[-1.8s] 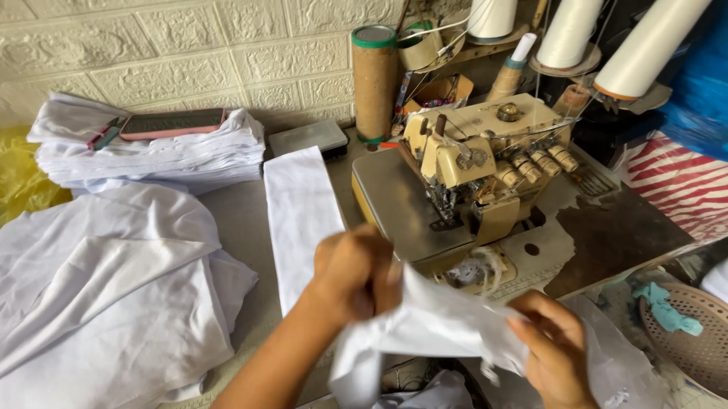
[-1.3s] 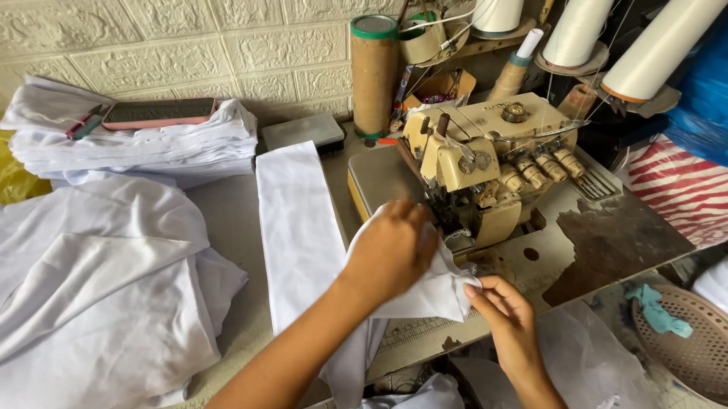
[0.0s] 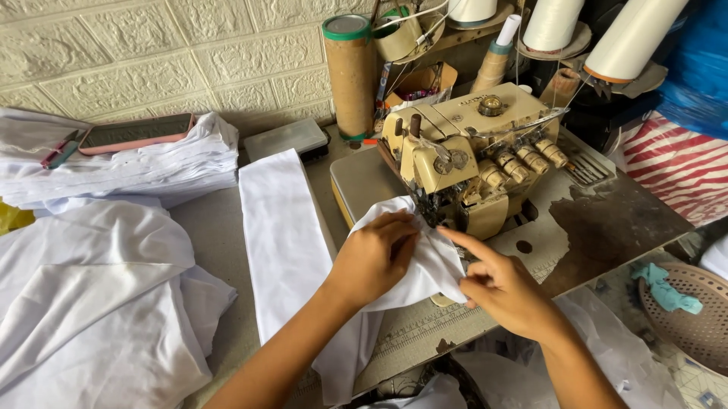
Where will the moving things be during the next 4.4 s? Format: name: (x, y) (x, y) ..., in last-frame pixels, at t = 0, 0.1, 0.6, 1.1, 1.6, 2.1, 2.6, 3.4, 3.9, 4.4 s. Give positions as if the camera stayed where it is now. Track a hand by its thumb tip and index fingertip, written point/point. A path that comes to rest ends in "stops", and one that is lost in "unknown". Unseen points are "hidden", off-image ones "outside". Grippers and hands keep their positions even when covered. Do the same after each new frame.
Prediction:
white fabric piece: (415, 270) (420, 271) (414, 264) (423, 273) (414, 308) (409, 299) (396, 283) (402, 276) (406, 271) (367, 257)
left hand: (414, 241)/(423, 232) (412, 238)/(420, 228) (405, 246)/(406, 237) (424, 326)/(418, 291) (357, 305)/(372, 302) (348, 299)/(354, 285) (332, 298)/(338, 288) (335, 321)/(331, 348) (363, 341)/(359, 323) (354, 340)/(357, 332)
right hand: (462, 285)/(446, 226) (463, 285)/(442, 227) (469, 281)/(453, 231) (500, 270)/(470, 318) (561, 358)/(495, 374) (539, 349)/(475, 341) (476, 338)/(448, 327) (458, 328)/(466, 329) (452, 318)/(471, 320) (389, 291)/(374, 262)

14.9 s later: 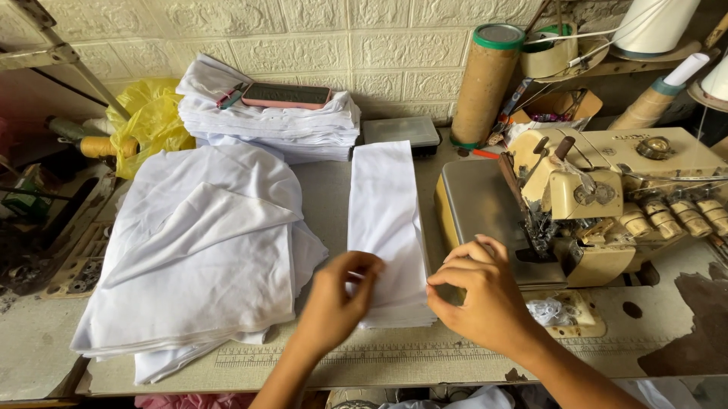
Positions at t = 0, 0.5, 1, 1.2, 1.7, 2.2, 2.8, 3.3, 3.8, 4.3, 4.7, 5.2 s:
white fabric strip: (384, 225) (383, 223) (381, 224) (381, 222) (384, 223) (385, 222) (385, 220) (385, 218) (384, 218) (384, 212) (387, 211) (398, 183)
left hand: (374, 273)/(379, 269) (418, 299)/(422, 284) (415, 304)/(420, 294) (415, 305)/(416, 299) (420, 310)/(421, 298) (421, 304)/(420, 301) (425, 303)/(426, 298) (418, 297)/(419, 293) (416, 292)/(418, 290) (367, 221)/(372, 221) (403, 242)/(404, 239) (392, 211)/(383, 210)
right hand: (425, 292)/(427, 291) (430, 303)/(432, 298) (433, 307)/(432, 301) (435, 309)/(430, 301) (436, 307)/(434, 304) (438, 298)/(435, 297) (437, 300)/(435, 300) (433, 298)/(428, 290) (428, 283)/(426, 284) (438, 302)/(428, 301) (414, 249)/(394, 209) (451, 122)/(459, 118)

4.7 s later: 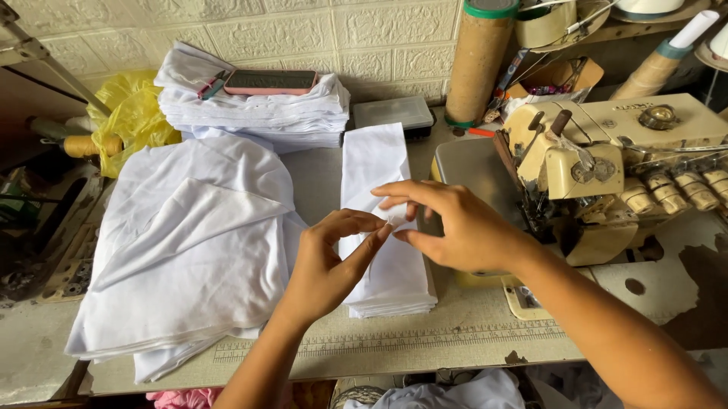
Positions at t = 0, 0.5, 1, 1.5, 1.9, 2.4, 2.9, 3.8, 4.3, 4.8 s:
white fabric strip: (378, 199) (388, 169) (568, 302) (436, 293) (447, 292) (450, 286) (482, 304) (528, 328) (530, 315) (516, 261)
left hand: (391, 232)/(392, 229) (379, 201)/(370, 200) (449, 212)/(431, 250) (511, 279)/(513, 249) (543, 288)/(543, 243) (549, 266)/(536, 223) (526, 265)/(488, 211) (559, 408)/(521, 354) (545, 397)/(517, 370) (543, 307)/(534, 316)
right hand: (403, 239)/(381, 198) (434, 103)/(442, 98) outside (542, 250)/(540, 244) (570, 260)/(558, 237) (557, 301)/(544, 290) (552, 359)/(550, 349) (588, 394)/(577, 392) (590, 367)/(582, 368) (575, 266)/(569, 265)

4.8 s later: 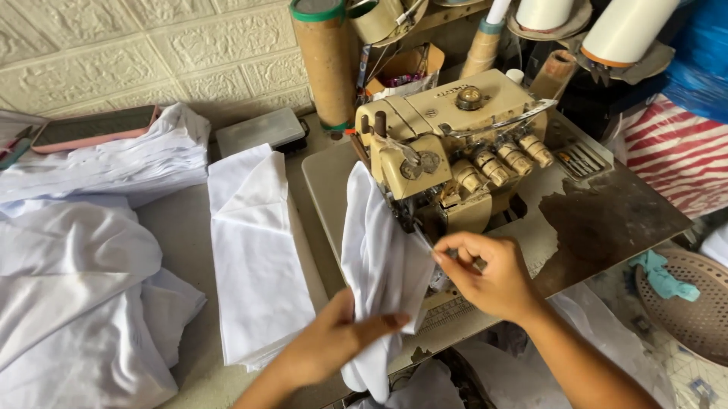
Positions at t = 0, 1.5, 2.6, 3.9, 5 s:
white fabric strip: (381, 273) (439, 335) outside (300, 375) (411, 382)
left hand: (405, 319)/(405, 326) (406, 300)/(414, 282) (233, 271)/(249, 273) (175, 314)/(215, 330) outside
right hand: (437, 260)/(433, 260) (483, 278)/(462, 273) outside (477, 306)/(478, 275) (495, 298)/(489, 264)

